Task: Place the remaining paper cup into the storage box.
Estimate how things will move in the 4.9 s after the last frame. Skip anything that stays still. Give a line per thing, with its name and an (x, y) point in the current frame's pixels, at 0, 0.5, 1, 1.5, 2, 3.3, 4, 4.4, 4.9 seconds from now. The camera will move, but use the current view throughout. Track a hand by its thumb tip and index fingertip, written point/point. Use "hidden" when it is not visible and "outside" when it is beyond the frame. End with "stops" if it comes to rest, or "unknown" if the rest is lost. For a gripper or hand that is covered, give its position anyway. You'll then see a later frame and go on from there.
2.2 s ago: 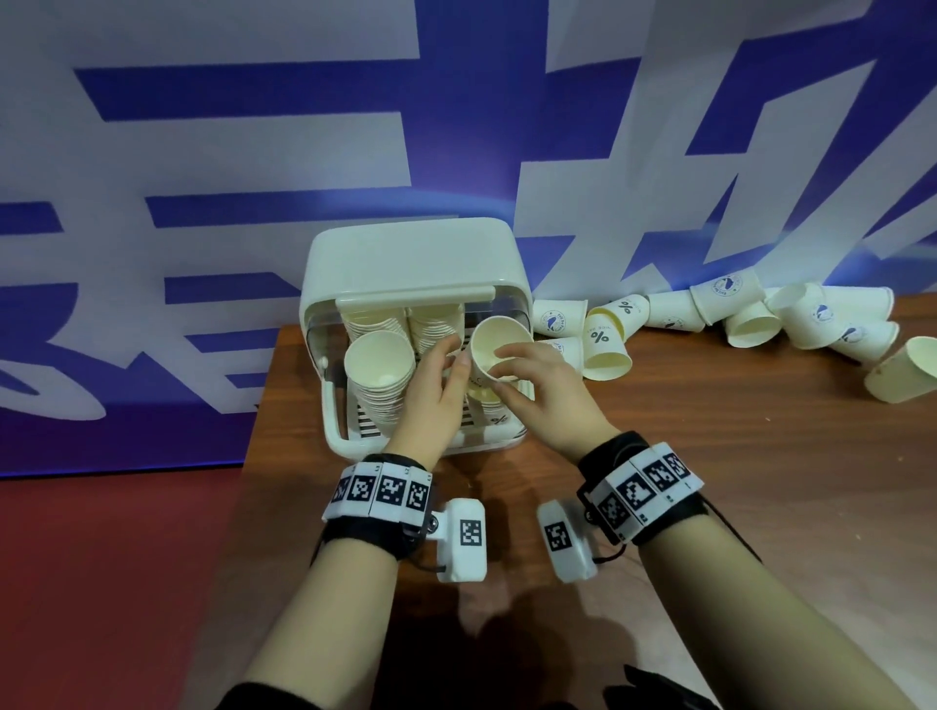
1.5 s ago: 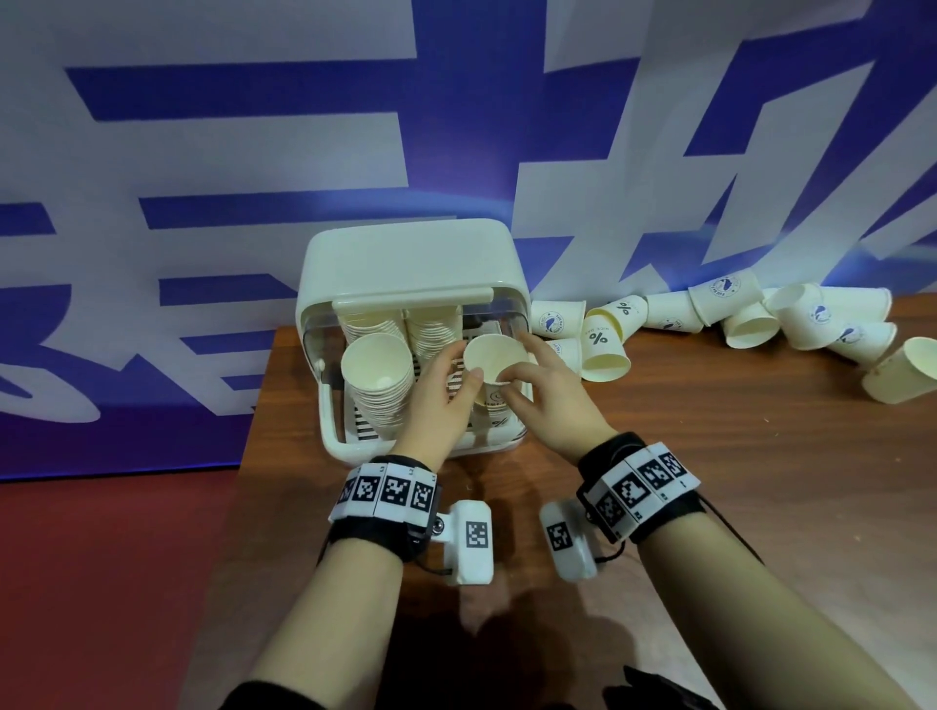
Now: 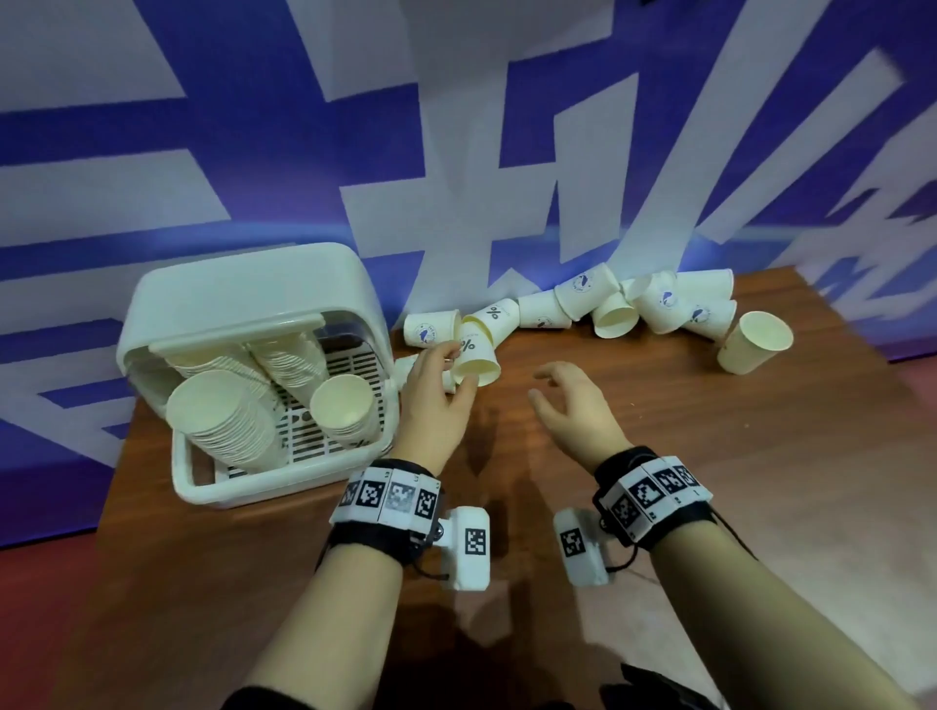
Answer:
white paper cup with small print: (754, 343) (754, 343) (752, 342) (741, 346) (754, 346) (605, 364) (447, 377) (423, 385) (428, 388)
white paper cup with blue logo: (660, 302) (660, 302) (660, 302) (675, 311) (686, 310) (488, 354) (317, 370) (314, 369) (346, 388)
left hand: (470, 370)/(458, 339) (613, 333)/(595, 302) (669, 317)/(677, 273) (663, 318)/(694, 279) (671, 317)/(695, 288) (519, 370)/(463, 322) (334, 383)/(277, 343) (332, 388)/(272, 341) (352, 405)/(321, 353)
right hand: (531, 388)/(531, 369) (689, 354)/(687, 345) (761, 340)/(788, 322) (737, 342)/(782, 313) (752, 337)/(799, 317) (608, 378)/(636, 324) (429, 393)/(449, 341) (400, 399)/(424, 349) (405, 402)/(436, 351)

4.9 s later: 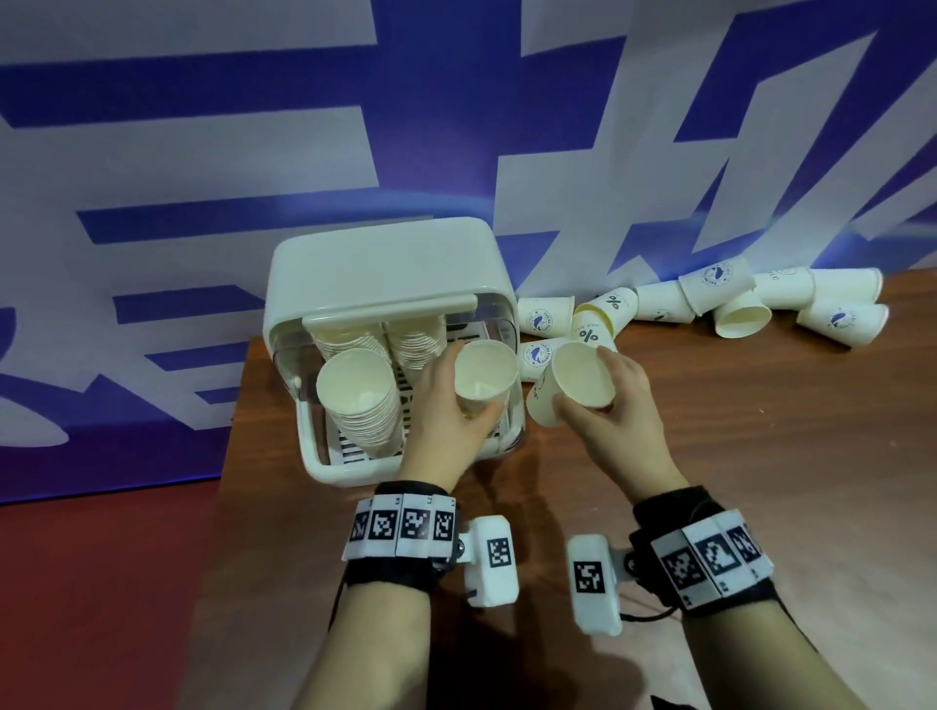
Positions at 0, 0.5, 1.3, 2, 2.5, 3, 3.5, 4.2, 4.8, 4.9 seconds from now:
white paper cup with small print: (571, 382) (558, 361) (484, 365) (480, 383) stops
white paper cup with blue logo: (537, 357) (537, 357) (537, 357) (537, 357) (537, 357) (537, 357) (537, 357) (537, 357) (558, 365) (561, 365)
white paper cup with percent sign: (591, 329) (591, 329) (591, 329) (591, 329) (591, 329) (591, 329) (591, 329) (591, 329) (595, 343) (601, 347)
left hand: (500, 396)/(467, 338) (501, 403)/(458, 356) (437, 362)/(445, 349) (445, 383)/(455, 362) (456, 373)/(445, 346) (529, 361)/(525, 325) (603, 355)/(591, 321) (560, 374)/(554, 314) (560, 384)/(556, 341) (563, 388)/(557, 347)
right hand: (561, 398)/(592, 344) (544, 383)/(578, 325) (473, 388)/(492, 325) (467, 405)/(486, 352) (506, 400)/(520, 355) (613, 395)/(615, 363) (688, 368)/(683, 343) (630, 369)/(625, 333) (621, 360)/(613, 347) (631, 356)/(622, 347)

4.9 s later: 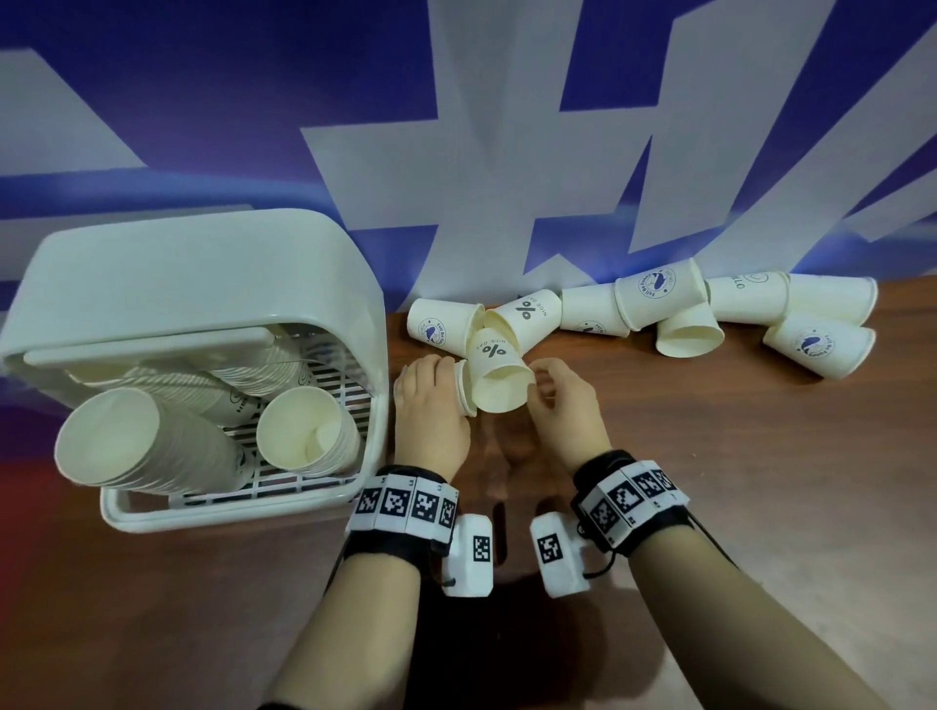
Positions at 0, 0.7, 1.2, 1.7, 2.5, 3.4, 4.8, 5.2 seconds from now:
white paper cup with blue logo: (454, 386) (468, 379) (431, 403) (330, 446) (208, 419) (305, 421) hidden hidden
white paper cup with percent sign: (498, 370) (551, 377) (541, 406) (452, 445) (328, 439) (379, 434) (262, 412) (277, 413)
left hand: (450, 416)/(449, 366) (493, 409)/(455, 349) (464, 444)/(395, 371) (360, 501)/(268, 414) (223, 468)/(130, 408) (315, 462)/(281, 397) (262, 458)/(214, 366) (276, 455)/(234, 370)
right hand: (533, 384)/(525, 371) (595, 389)/(594, 378) (592, 421)/(596, 396) (508, 467)/(512, 430) (384, 458)/(388, 429) (430, 457)/(435, 433) (319, 412)/(309, 380) (319, 420)/(317, 376)

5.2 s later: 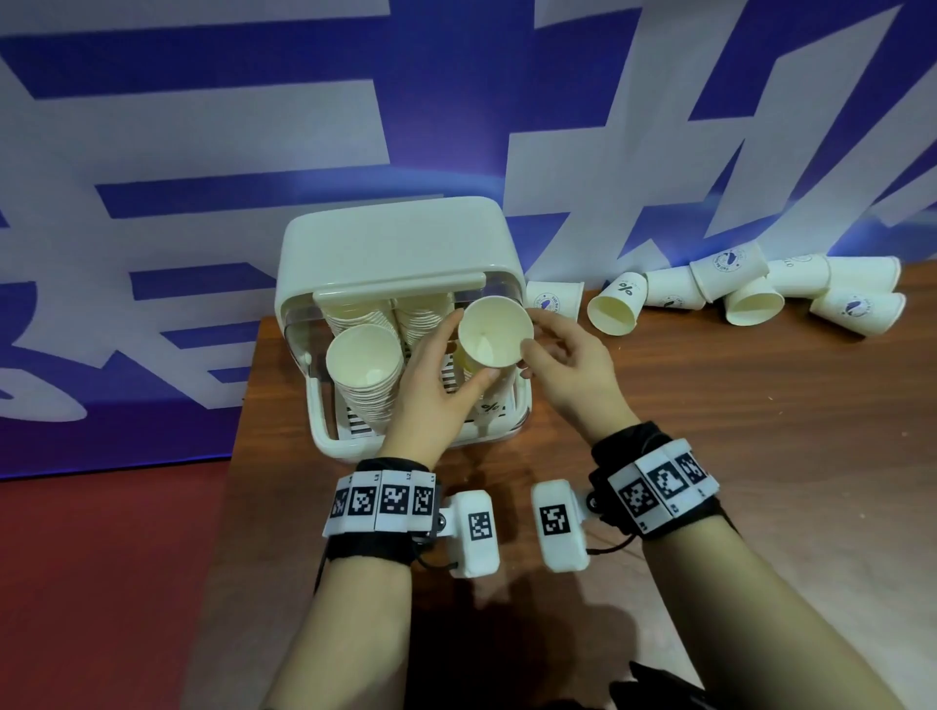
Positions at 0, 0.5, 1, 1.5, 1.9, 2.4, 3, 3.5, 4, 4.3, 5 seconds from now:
white paper cup with percent sign: (618, 303) (618, 303) (618, 303) (618, 303) (618, 303) (618, 303) (618, 303) (621, 298) (648, 322) (666, 337) (629, 362)
white paper cup with small print: (753, 302) (753, 302) (753, 302) (753, 302) (753, 302) (753, 302) (753, 302) (754, 297) (783, 327) (792, 347) (731, 382)
left hand: (494, 367)/(461, 304) (496, 362)/(460, 309) (492, 375)/(455, 322) (468, 363)/(457, 332) (470, 353)/(450, 319) (612, 339)/(593, 305) (657, 318)/(629, 309) (633, 305)/(614, 309) (655, 319)/(648, 328) (682, 336)/(673, 332) (642, 373)/(638, 359)
right hand: (527, 339)/(522, 308) (529, 330)/(522, 300) (519, 345)/(506, 320) (509, 354)/(513, 322) (535, 352)/(547, 324) (675, 352)/(670, 332) (803, 331)/(792, 326) (772, 306)/(772, 294) (817, 318)/(812, 316) (830, 337)/(819, 338) (779, 370)/(764, 356)

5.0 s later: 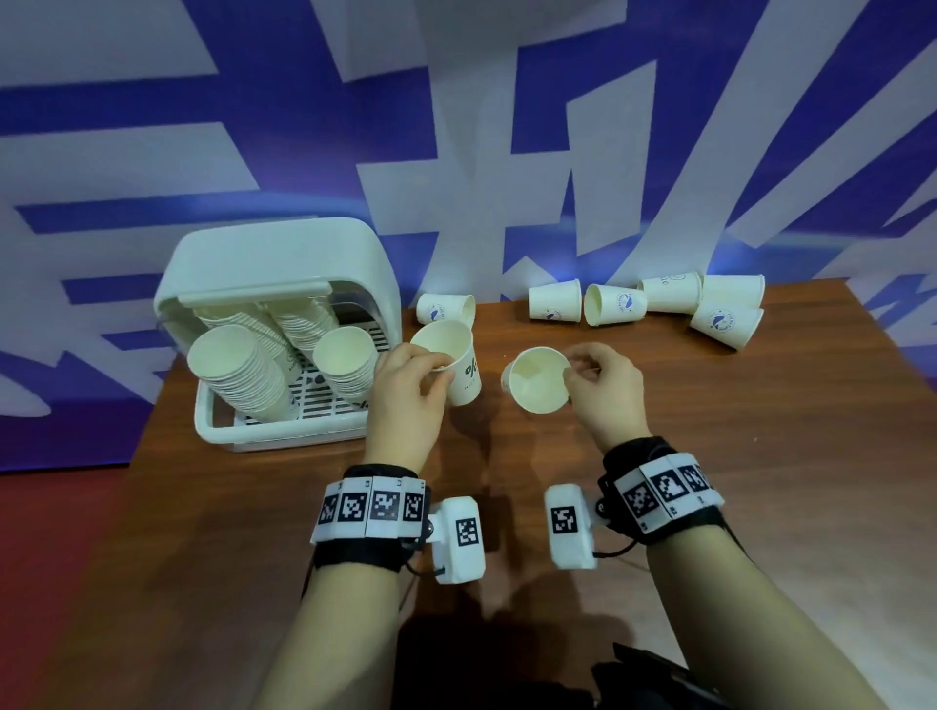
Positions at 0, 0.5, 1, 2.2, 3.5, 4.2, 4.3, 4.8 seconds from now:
white paper cup with percent sign: (449, 360) (356, 325) (310, 324) (339, 353) hidden hidden hidden hidden
white paper cup with small print: (537, 379) (445, 363) (405, 362) (405, 348) (331, 332) (340, 351) stops
left hand: (448, 368)/(448, 357) (346, 346)/(348, 335) (299, 350)/(304, 346) (332, 356)/(343, 343) (328, 355)/(301, 311) (335, 365)/(316, 330) (333, 362)/(317, 328) (328, 364)/(309, 326)
right hand: (577, 369)/(563, 356) (485, 353)/(471, 342) (443, 351)/(432, 337) (442, 345)/(442, 325) (353, 346)/(363, 306) (342, 362)/(371, 324) (343, 362)/(371, 325) (378, 366)/(393, 339)

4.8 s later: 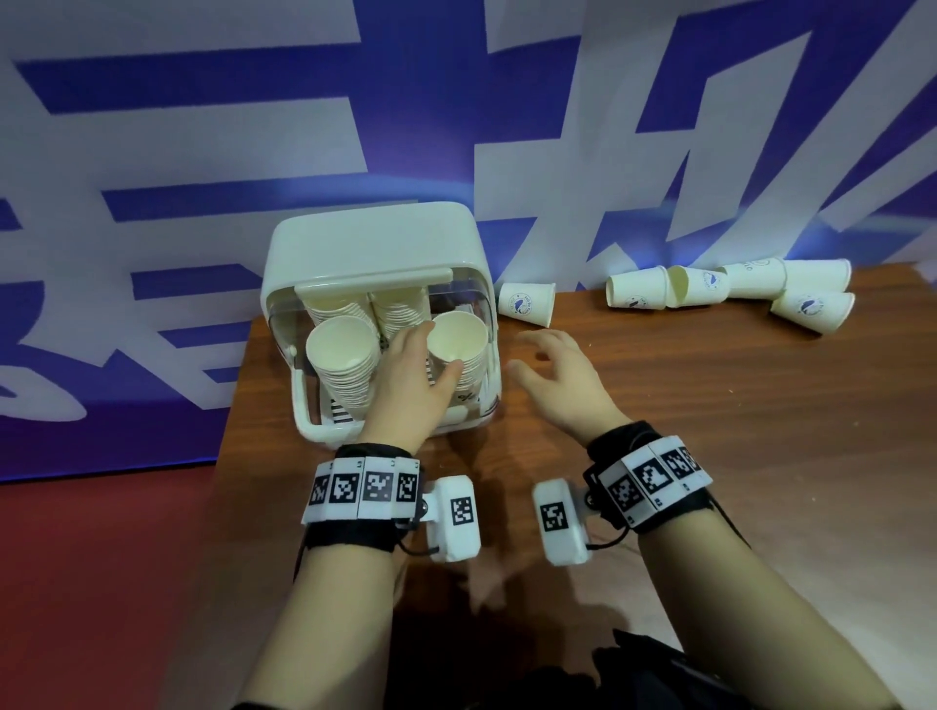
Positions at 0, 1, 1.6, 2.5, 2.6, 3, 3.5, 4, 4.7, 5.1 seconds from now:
white paper cup with blue logo: (527, 303) (527, 303) (532, 302) (532, 319) (537, 320) (573, 315) (590, 311) (590, 331) (509, 328) (464, 324)
white paper cup with blue logo: (637, 288) (637, 288) (637, 288) (632, 293) (638, 296) (655, 304) (671, 323) (658, 352) (567, 363) (516, 350)
left hand: (456, 355)/(429, 316) (602, 340)/(577, 314) (570, 300)/(537, 272) (565, 311)/(533, 292) (573, 311)/(538, 290) (607, 296)/(568, 294) (622, 297)/(581, 296) (603, 316)/(587, 322) (546, 380)/(490, 303) (488, 345)/(434, 291)
right hand: (512, 356)/(517, 328) (690, 366)/(683, 366) (690, 289)/(688, 281) (654, 298)/(654, 294) (658, 299)/(657, 295) (680, 301)/(679, 296) (698, 321)/(697, 316) (677, 343)/(671, 345) (580, 343)/(568, 346) (532, 340)/(519, 339)

